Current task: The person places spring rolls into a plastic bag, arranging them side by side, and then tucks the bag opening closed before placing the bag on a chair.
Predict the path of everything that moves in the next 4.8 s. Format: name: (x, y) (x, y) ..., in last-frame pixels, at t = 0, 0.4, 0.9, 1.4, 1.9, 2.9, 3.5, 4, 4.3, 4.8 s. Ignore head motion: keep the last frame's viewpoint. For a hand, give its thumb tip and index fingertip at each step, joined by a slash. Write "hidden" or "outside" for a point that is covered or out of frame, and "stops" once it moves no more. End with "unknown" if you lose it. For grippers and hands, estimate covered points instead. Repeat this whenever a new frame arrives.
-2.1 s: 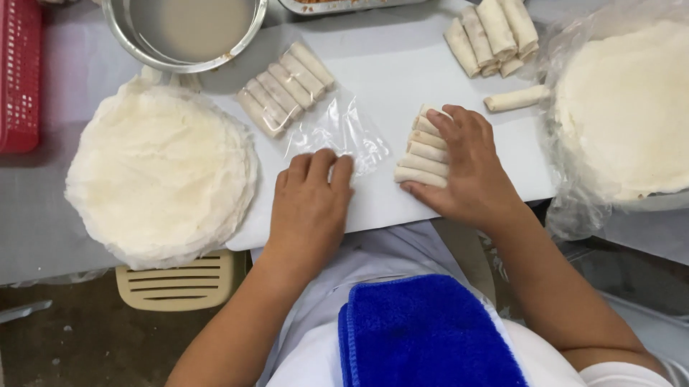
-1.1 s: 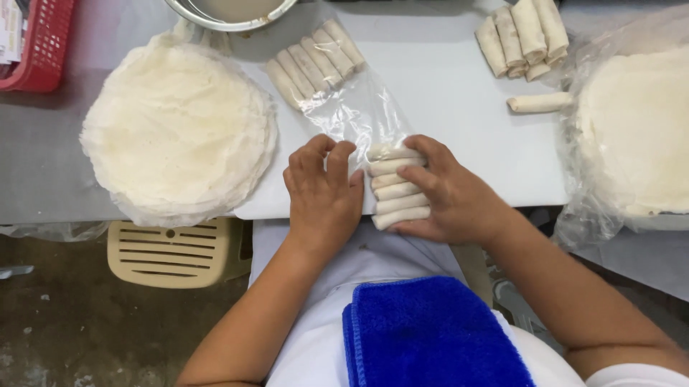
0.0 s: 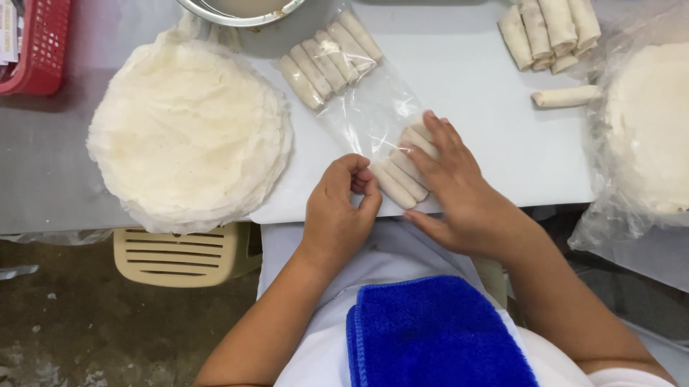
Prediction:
clear plastic bag of spring rolls: (357, 97) (355, 107) (356, 100) (361, 107) (358, 111) (390, 119) (390, 128) (399, 134) (396, 139) (395, 138)
row of six spring rolls: (407, 169) (378, 159) (387, 138) (380, 149) (371, 141) (398, 137) (406, 151) (417, 155) (413, 161) (411, 160)
left hand: (369, 183)/(365, 164) (358, 202)/(363, 180) (415, 158)/(409, 142) (368, 201)/(362, 187) (351, 205)/(361, 192) (418, 177)/(424, 166) (408, 210)/(417, 209) (439, 211)/(437, 206) (369, 144)/(358, 114) (368, 146)/(359, 118)
right hand: (401, 210)/(403, 145) (432, 173)/(441, 153) (430, 148)/(430, 149) (399, 186)/(414, 142) (402, 168)/(417, 128) (454, 175)/(453, 151) (416, 189)/(438, 152) (412, 170)/(411, 132) (418, 175)/(412, 135) (409, 188)/(400, 144)

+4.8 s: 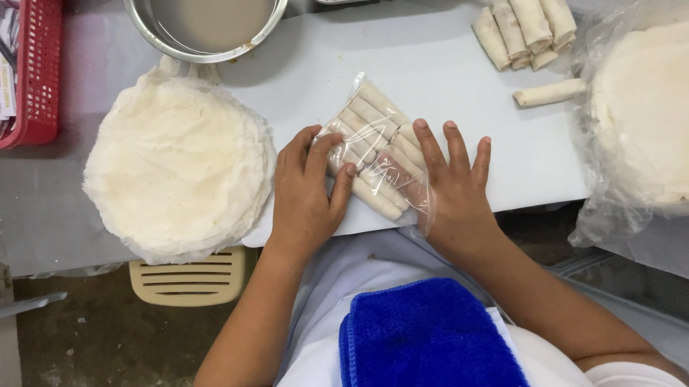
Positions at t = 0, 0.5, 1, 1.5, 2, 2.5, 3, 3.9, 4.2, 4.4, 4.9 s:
clear plastic bag of spring rolls: (375, 154) (377, 154) (382, 154) (380, 155) (384, 158) (390, 154) (387, 159) (381, 152) (382, 153) (381, 153) (375, 156)
left hand: (348, 164)/(337, 138) (356, 177)/(339, 142) (419, 243)/(427, 232) (422, 245)/(428, 242) (417, 243)/(431, 244) (395, 146)/(388, 141) (390, 130)/(383, 130) (442, 234)/(442, 235) (438, 237)/(439, 242) (440, 242)/(439, 246) (438, 244)/(442, 247)
right hand: (395, 201)/(382, 158) (442, 199)/(413, 160) (417, 197)/(441, 156) (408, 211)/(419, 166) (420, 201)/(436, 154) (440, 175)/(459, 129) (448, 176)/(462, 152) (433, 183)/(445, 141) (443, 171)/(461, 138) (430, 195)/(442, 148) (418, 197)/(427, 147)

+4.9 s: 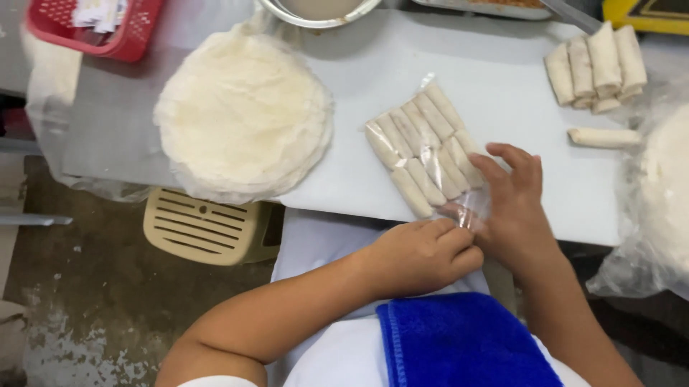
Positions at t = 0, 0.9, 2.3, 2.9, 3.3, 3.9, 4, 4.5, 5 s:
clear plastic bag of spring rolls: (426, 153) (434, 157) (433, 157) (430, 147) (434, 155) (430, 160) (431, 155) (479, 240) (295, 279)
row of six spring rolls: (437, 174) (451, 177) (450, 174) (444, 168) (451, 172) (440, 177) (440, 173) hidden hidden
left hand: (468, 246)/(469, 251) (487, 218)/(500, 150) (483, 219)/(495, 144) (490, 236)/(517, 169) (482, 214)/(502, 144) (476, 273)/(474, 257) (459, 269)/(465, 238) (473, 259)/(462, 276) (278, 305)/(281, 299)
right hand: (454, 202)/(476, 157) (500, 190)/(513, 180) (503, 190)/(520, 167) (509, 192)/(535, 160) (503, 191)/(541, 163) (495, 193)/(528, 157) (497, 195)/(526, 155) (539, 285)/(526, 224) (336, 266)/(330, 243)

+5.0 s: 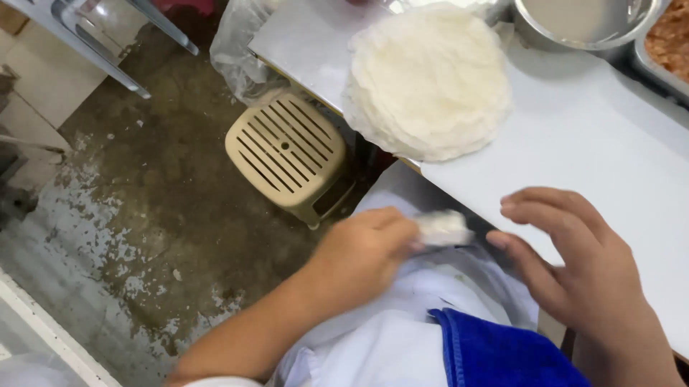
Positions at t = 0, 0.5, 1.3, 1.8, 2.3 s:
clear plastic bag of spring rolls: (439, 229) (291, 164) (295, 166) stops
left hand: (408, 244)/(416, 240) (278, 158)/(281, 162) (274, 178)/(280, 183) (273, 183)/(274, 183) (282, 188)/(282, 186)
right hand: (498, 235)/(512, 211) (482, 206)/(481, 198) (488, 195)/(486, 195) stops

